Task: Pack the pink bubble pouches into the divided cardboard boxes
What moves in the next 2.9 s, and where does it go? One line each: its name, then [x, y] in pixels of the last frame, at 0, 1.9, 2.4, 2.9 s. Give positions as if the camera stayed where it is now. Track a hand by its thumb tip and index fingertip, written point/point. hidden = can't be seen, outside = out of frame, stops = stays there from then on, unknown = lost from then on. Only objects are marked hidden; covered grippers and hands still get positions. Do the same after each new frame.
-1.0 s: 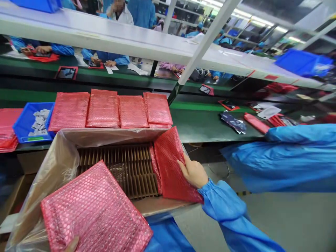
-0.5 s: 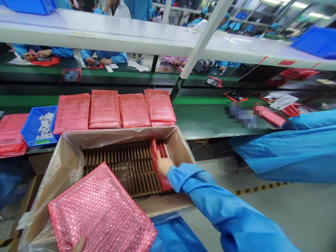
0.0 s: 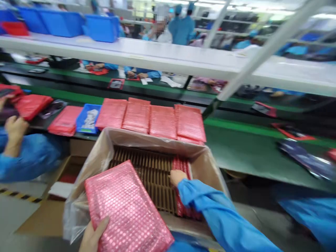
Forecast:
pink bubble pouch: [178, 188] [188, 179] stops
pink bubble pouch: hidden [177, 181] [179, 179] [181, 175]
right hand: [167, 175]/[169, 179] [175, 178]/[176, 164] unknown

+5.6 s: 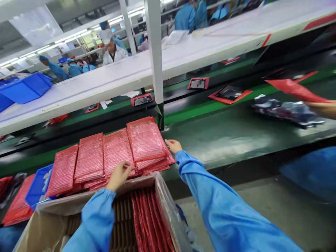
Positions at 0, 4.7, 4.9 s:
stack of pink bubble pouches: [147, 142] outside outside
left hand: [132, 168]/[132, 168] outside outside
right hand: [165, 142]/[166, 144] [131, 244]/[133, 220] [130, 242]/[131, 216]

